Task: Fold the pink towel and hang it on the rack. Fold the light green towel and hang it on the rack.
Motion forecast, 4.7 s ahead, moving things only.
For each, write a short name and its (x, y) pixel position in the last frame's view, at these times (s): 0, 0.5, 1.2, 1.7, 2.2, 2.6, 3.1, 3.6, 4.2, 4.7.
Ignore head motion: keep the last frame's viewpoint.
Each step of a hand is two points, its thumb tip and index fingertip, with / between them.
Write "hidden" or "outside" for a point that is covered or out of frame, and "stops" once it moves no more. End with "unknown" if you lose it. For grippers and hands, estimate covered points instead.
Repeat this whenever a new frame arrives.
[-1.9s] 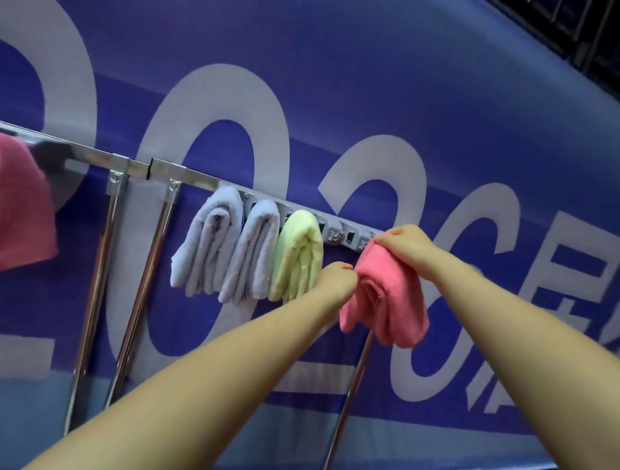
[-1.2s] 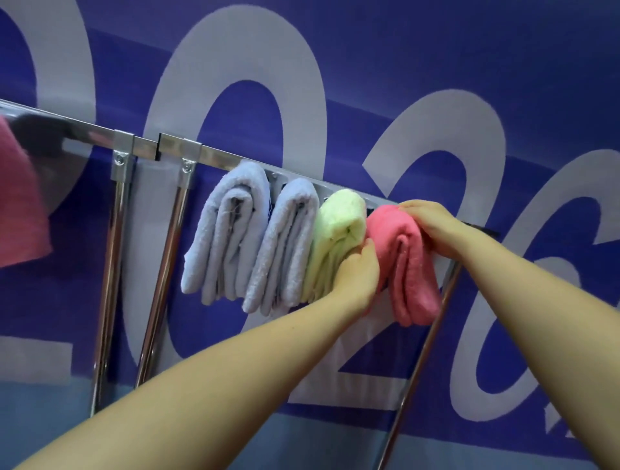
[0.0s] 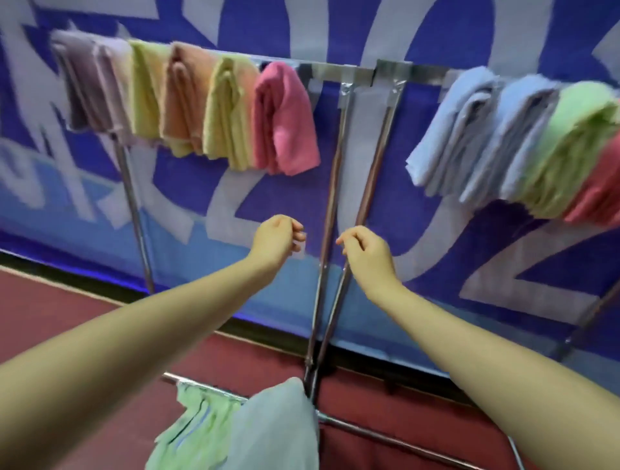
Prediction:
light green striped towel: (194, 429) (194, 429) (193, 439) (172, 419) (219, 274) (369, 341) (363, 432) (354, 406) (378, 447) (381, 420)
left hand: (287, 228)/(300, 230) (165, 361)/(172, 364) outside (180, 349)/(182, 356) (258, 196)/(265, 203) (359, 232)/(365, 240) (347, 346)/(354, 352) (310, 326)/(314, 332) (387, 368)/(394, 372) (387, 372)/(385, 383)
right hand: (349, 239)/(336, 244) (218, 370)/(208, 376) (195, 455)/(198, 445) (211, 369)/(209, 365) (263, 216)/(263, 223) (369, 259)/(378, 265) (394, 404)/(404, 423) (406, 395)/(412, 413) (396, 381)/(386, 384) (421, 366)/(415, 371)

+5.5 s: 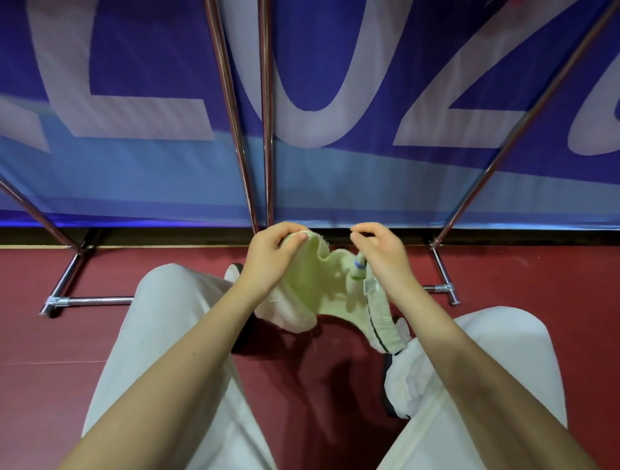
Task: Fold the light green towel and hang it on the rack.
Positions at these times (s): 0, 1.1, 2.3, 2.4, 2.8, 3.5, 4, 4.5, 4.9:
light green striped towel: (329, 286) (329, 256) (316, 289) (310, 289) (307, 270) (323, 285) (323, 283) (325, 286) (302, 282)
left hand: (301, 232)/(309, 234) (295, 229)/(292, 237) (258, 213)/(267, 207) (267, 216)/(277, 210) (302, 218)/(313, 210) (323, 220)/(330, 227) (321, 223)/(338, 230) (308, 221)/(327, 226) (260, 196)/(280, 201)
right hand: (353, 235)/(351, 233) (394, 213)/(386, 218) (368, 226)/(366, 223) (356, 225)/(354, 223) (325, 231)/(318, 220) (322, 226)/(327, 232) (329, 220)/(336, 230) (324, 234)/(323, 232) (323, 253)/(325, 254)

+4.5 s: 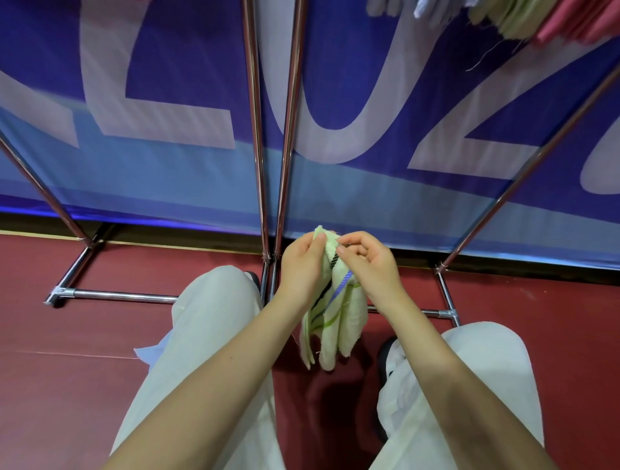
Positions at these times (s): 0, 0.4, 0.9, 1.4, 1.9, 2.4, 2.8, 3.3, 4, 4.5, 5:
light green striped towel: (334, 300) (312, 294) (286, 290) (287, 295) (303, 291) (316, 289) (334, 298) (341, 297) (339, 301) (347, 305) (328, 287)
left hand: (323, 235)/(341, 241) (279, 207)/(298, 213) (227, 211)/(242, 214) (228, 223)/(243, 223) (230, 223)/(245, 227) (230, 230)/(234, 244) (280, 236)/(288, 239) (332, 251)/(343, 248) (340, 247)/(357, 256) (357, 250)/(369, 255) (332, 231)/(343, 234)
right hand: (337, 248)/(337, 246) (334, 267)/(337, 268) (344, 305)/(346, 294) (362, 294)/(362, 295) (387, 278)/(386, 278) (408, 259)/(411, 266) (394, 257)/(389, 266) (354, 246)/(357, 266) (346, 257)/(344, 254) (362, 246)/(365, 242) (349, 265)/(351, 259)

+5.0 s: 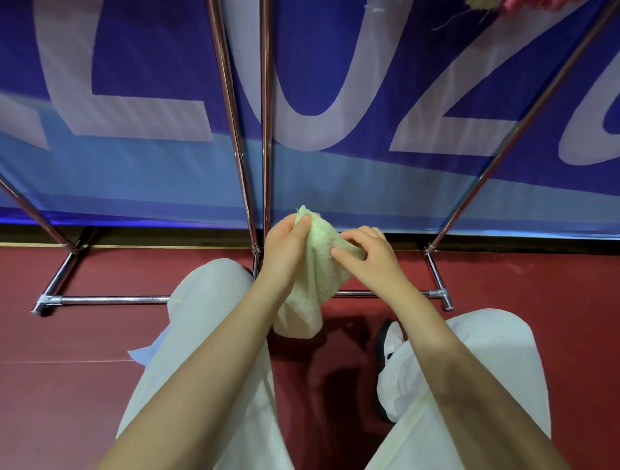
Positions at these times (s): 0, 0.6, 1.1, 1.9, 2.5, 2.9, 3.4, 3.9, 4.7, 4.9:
light green striped towel: (312, 273) (313, 273) (312, 270) (312, 279) (311, 275) (307, 268) (310, 279) (306, 272) (289, 263) (280, 256)
left hand: (312, 217)/(324, 219) (268, 211)/(283, 221) (275, 214)/(290, 217) (302, 228)/(315, 220) (298, 225)/(315, 221) (293, 225)/(311, 224) (289, 216)/(309, 229) (291, 220)/(304, 219) (270, 205)/(285, 202) (255, 200)/(271, 196)
right hand: (332, 250)/(334, 244) (352, 238)/(352, 247) (352, 220)/(350, 236) (324, 222)/(331, 237) (322, 224)/(312, 227) (316, 231)/(317, 218) (308, 224)/(315, 235) (322, 213)/(317, 230) (284, 240)/(285, 235) (275, 261)/(278, 250)

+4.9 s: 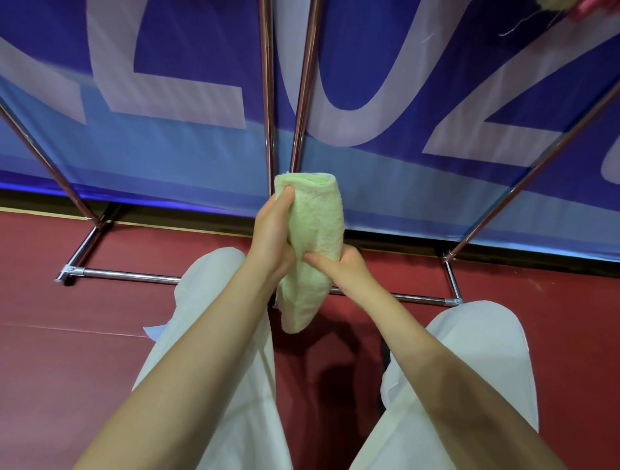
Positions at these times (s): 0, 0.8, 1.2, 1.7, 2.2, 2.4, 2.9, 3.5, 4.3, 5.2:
light green striped towel: (310, 250) (281, 239) (297, 252) (394, 203) outside outside outside outside outside outside
left hand: (292, 191)/(307, 189) (224, 199)/(237, 196) (238, 204)/(246, 204) (313, 159)/(309, 140) (481, 45)/(488, 56) (568, 48)/(585, 57) outside outside outside outside
right hand: (304, 255)/(307, 244) (317, 258)/(316, 258) (329, 260)/(336, 272) (419, 182)/(416, 196) outside outside outside outside outside outside

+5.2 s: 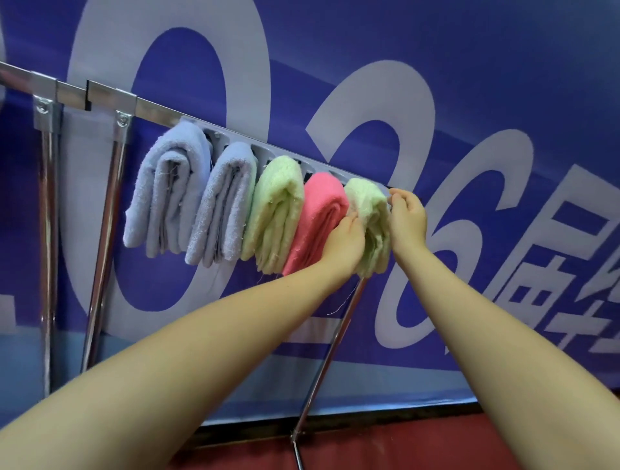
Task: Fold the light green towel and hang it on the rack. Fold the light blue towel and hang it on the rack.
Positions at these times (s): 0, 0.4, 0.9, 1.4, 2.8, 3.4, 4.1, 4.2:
left hand: (362, 219)/(371, 220) (240, 263)/(257, 272) outside outside outside outside outside/(15, 250) (26, 282)/(46, 282)
right hand: (397, 196)/(385, 193) (311, 254)/(298, 262) outside outside outside outside (77, 292)/(96, 314) (71, 356)/(110, 367)

